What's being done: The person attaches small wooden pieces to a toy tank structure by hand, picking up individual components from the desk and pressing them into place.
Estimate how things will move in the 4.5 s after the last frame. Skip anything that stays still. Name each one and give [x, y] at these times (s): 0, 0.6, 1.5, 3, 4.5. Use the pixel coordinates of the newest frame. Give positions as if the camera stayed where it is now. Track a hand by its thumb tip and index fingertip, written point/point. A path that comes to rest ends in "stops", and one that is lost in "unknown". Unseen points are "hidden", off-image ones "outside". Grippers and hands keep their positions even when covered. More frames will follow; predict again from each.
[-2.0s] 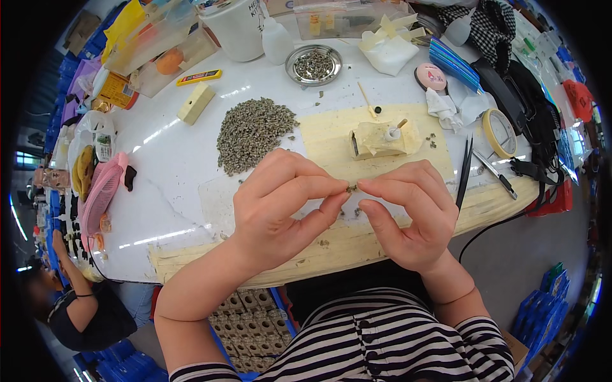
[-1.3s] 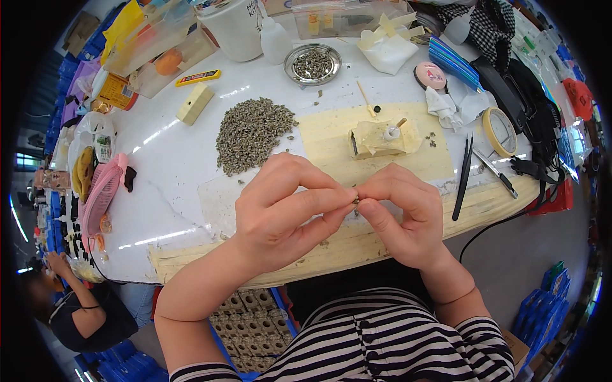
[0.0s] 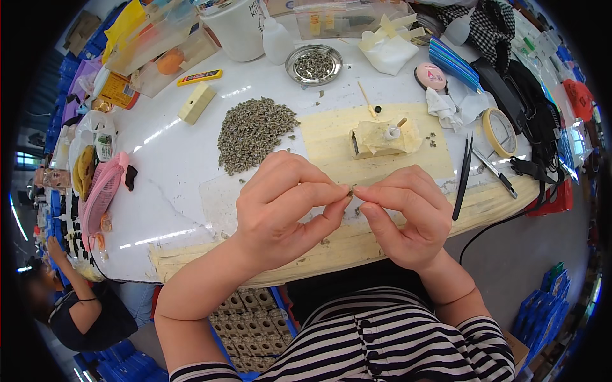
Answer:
tiny olive-gray toy tank part: [351, 193] [360, 203] [360, 207] [352, 196] [356, 202]
left hand: [336, 201]/[339, 194] [344, 206]/[354, 194] [344, 210]/[359, 199] [339, 198]/[340, 196] [338, 206]/[349, 201]
right hand: [358, 204]/[360, 190] [360, 203]/[365, 199] [362, 206]/[361, 204] [356, 203]/[357, 187] [357, 210]/[361, 195]

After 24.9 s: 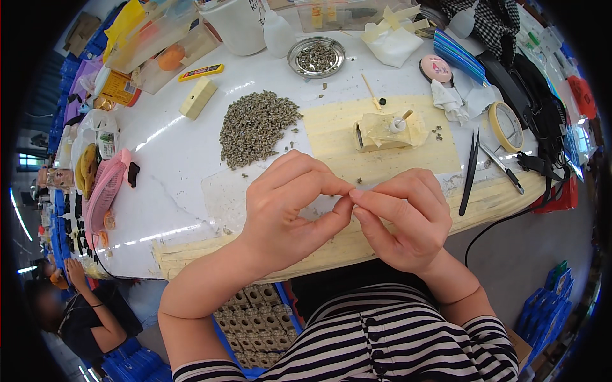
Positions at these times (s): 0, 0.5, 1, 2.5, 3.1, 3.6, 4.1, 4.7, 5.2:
tiny olive-gray toy tank part: [350, 195] [357, 193] [363, 200] [362, 197] [361, 196] [358, 193] [360, 196] [357, 192] [350, 176]
left hand: [340, 199]/[346, 188] [344, 199]/[346, 190] [346, 205]/[357, 196] [343, 200]/[352, 194] [343, 199]/[351, 192] [343, 196]/[346, 189] [342, 198]/[349, 191] [341, 195]/[347, 188] [336, 183]/[339, 177]
right hand: [355, 210]/[357, 195] [357, 203]/[366, 190] [359, 205]/[365, 197] [363, 202]/[372, 196] [364, 205]/[371, 196] [364, 204]/[366, 190] [356, 206]/[364, 194] [398, 203]/[403, 195] [449, 260]/[446, 246]

